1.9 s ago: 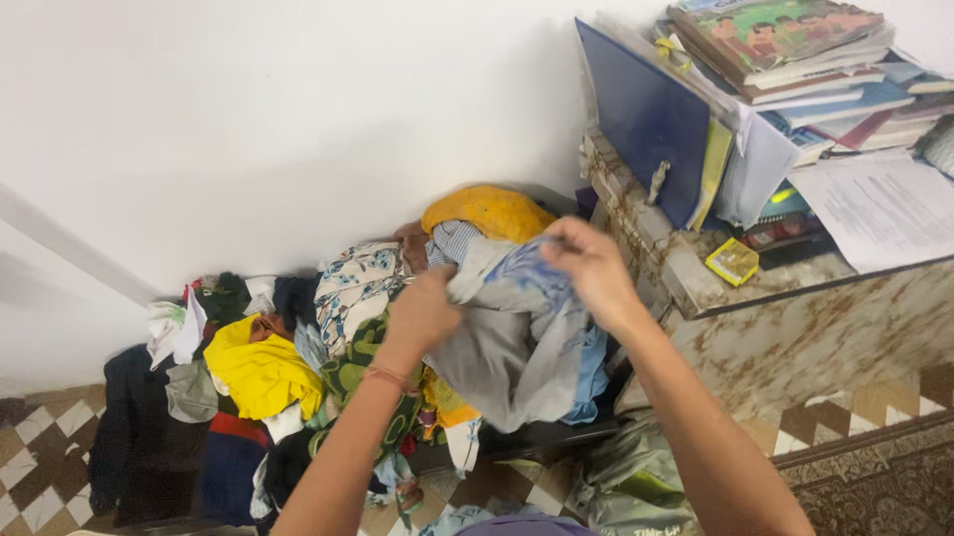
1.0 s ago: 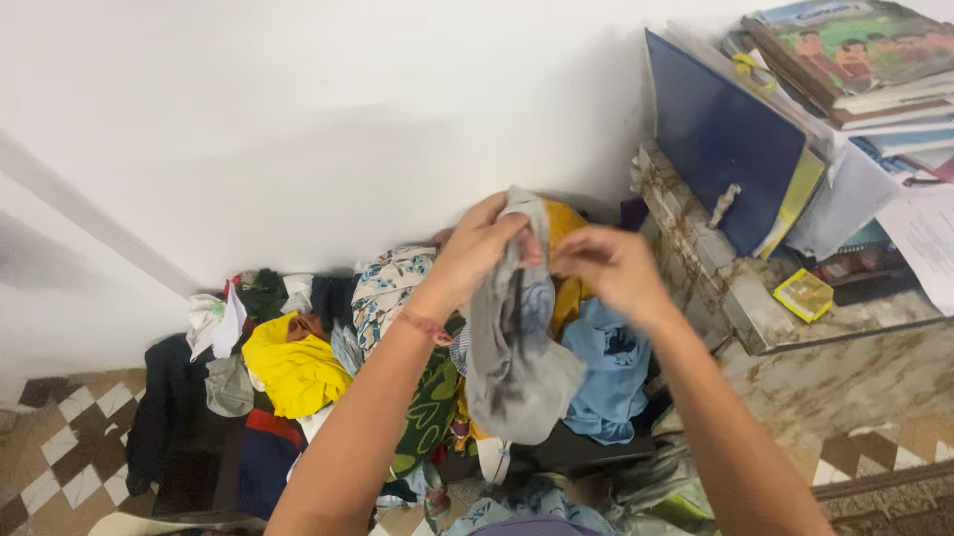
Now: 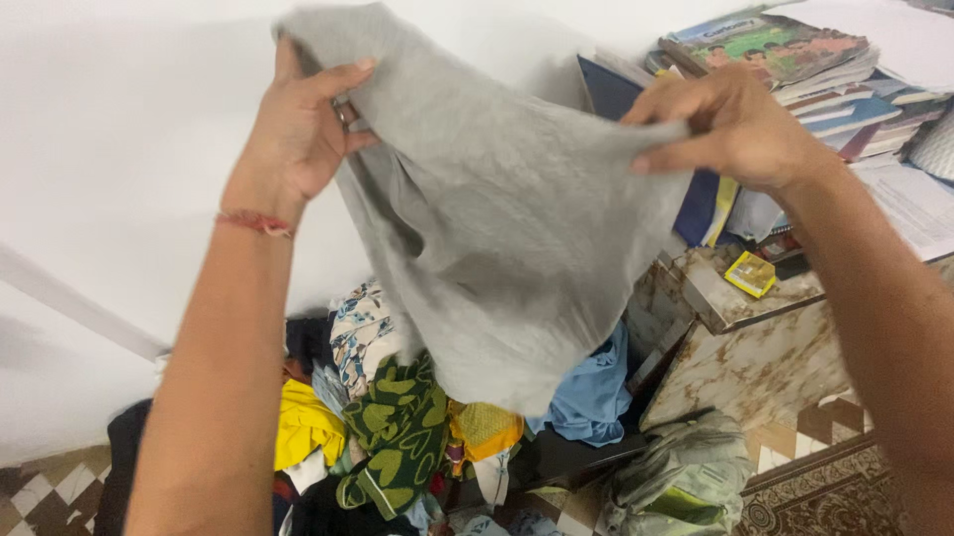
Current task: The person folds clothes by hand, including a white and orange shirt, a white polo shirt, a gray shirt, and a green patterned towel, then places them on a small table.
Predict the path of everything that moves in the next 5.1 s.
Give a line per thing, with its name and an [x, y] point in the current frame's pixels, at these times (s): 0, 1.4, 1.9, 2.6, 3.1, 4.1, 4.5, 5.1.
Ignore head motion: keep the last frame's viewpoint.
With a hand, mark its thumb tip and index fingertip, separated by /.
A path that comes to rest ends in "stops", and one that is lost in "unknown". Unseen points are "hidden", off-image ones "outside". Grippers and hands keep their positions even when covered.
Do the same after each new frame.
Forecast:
gray t-shirt with blue print: [499, 216] [537, 161] [513, 156] [534, 273] [529, 203] [510, 245] [506, 294] [530, 244]
left hand: [364, 74]/[329, 35] outside [397, 3]/outside [378, 80]/[404, 55] [526, 16]/[536, 15] [393, 180]/[438, 201] [383, 234]/[403, 242] [367, 248]/[373, 241]
right hand: [632, 182]/[627, 162] outside/[691, 36] [762, 15]/[687, 65] [707, 39]/[699, 11] [627, 44]/outside [591, 178]/[570, 178] [608, 195]/[595, 209] [714, 111]/[697, 115]

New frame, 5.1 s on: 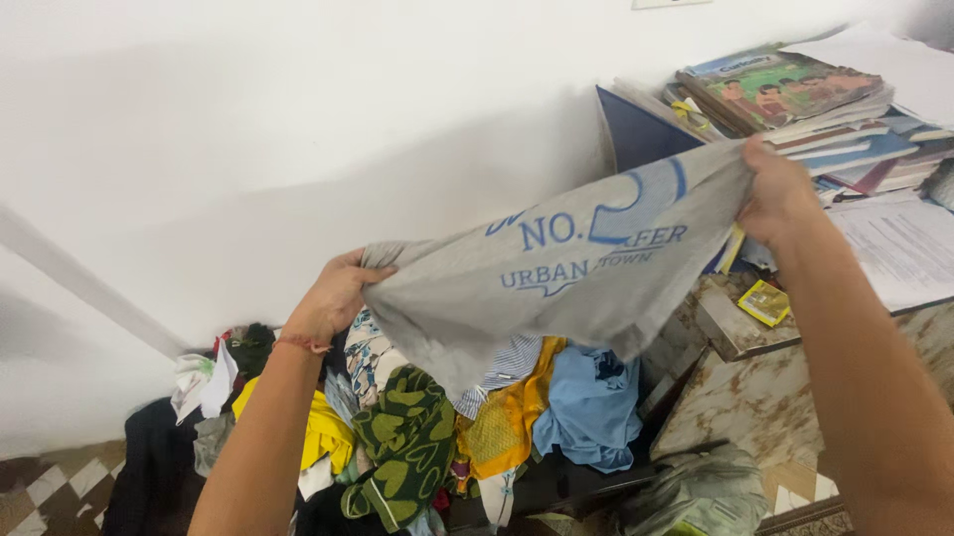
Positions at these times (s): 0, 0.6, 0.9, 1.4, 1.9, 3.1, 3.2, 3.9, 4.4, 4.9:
gray t-shirt with blue print: [552, 268] [572, 268] [571, 275] [567, 264] [518, 236] [496, 313] [503, 309] [498, 292] [482, 358] [494, 434]
left hand: [389, 265]/[395, 258] [387, 254]/[387, 230] [388, 261]/[372, 247] [362, 236]/[351, 233] [283, 194]/[275, 191] [436, 229]/[454, 181] [424, 252]/[466, 212] [416, 293]/[412, 267] [439, 352]/[403, 304] [438, 425]/[443, 381]
right hand: [745, 141]/[727, 144] [813, 92]/[782, 92] [752, 144]/[764, 148] [764, 115]/[760, 106] [763, 152]/[755, 121] [574, 228]/[570, 209] [572, 221]/[565, 204] [531, 271]/[537, 261] [538, 326]/[549, 302] [543, 406]/[543, 375]

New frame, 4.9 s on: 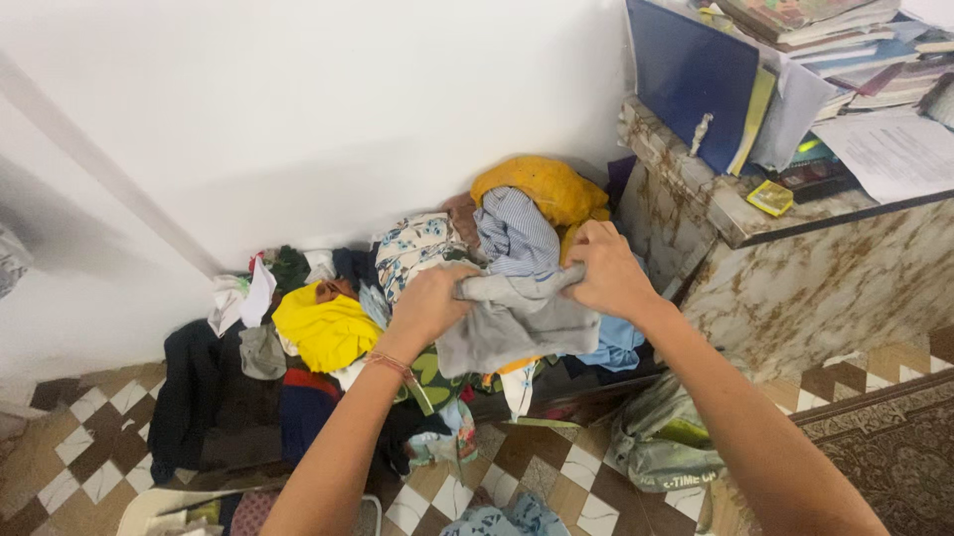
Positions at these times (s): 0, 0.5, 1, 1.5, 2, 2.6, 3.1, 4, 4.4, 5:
gray t-shirt with blue print: [519, 316] [468, 363] [339, 473] outside [264, 524] [276, 520] [268, 535] [258, 535] [256, 534] [244, 531]
left hand: [471, 305]/[476, 269] [399, 345]/[447, 345] [288, 482]/[316, 479] outside/[237, 522] outside/[263, 534] outside/[261, 495] outside/[245, 511] [230, 497]/[230, 494] [226, 489]/[230, 491] outside
right hand: [563, 295]/[565, 266] [425, 472]/[423, 420] [363, 448]/[362, 458] [283, 487]/[308, 459] [248, 478]/[250, 470] [299, 439]/[300, 437] [303, 492]/[299, 508] outside outside outside

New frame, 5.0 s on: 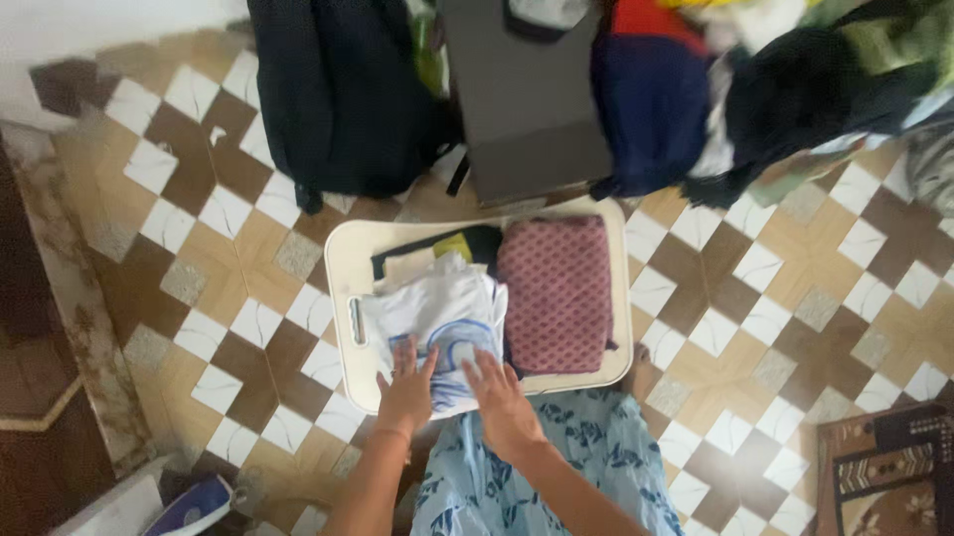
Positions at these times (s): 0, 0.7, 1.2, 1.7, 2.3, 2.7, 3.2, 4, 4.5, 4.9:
green heart-patterned towel: [902, 45] [902, 45] [902, 45] [902, 45] outside outside hidden hidden hidden hidden
left hand: [427, 384]/[434, 339] [683, 368]/[622, 317] outside outside outside unknown
right hand: [489, 409]/[471, 359] outside unknown

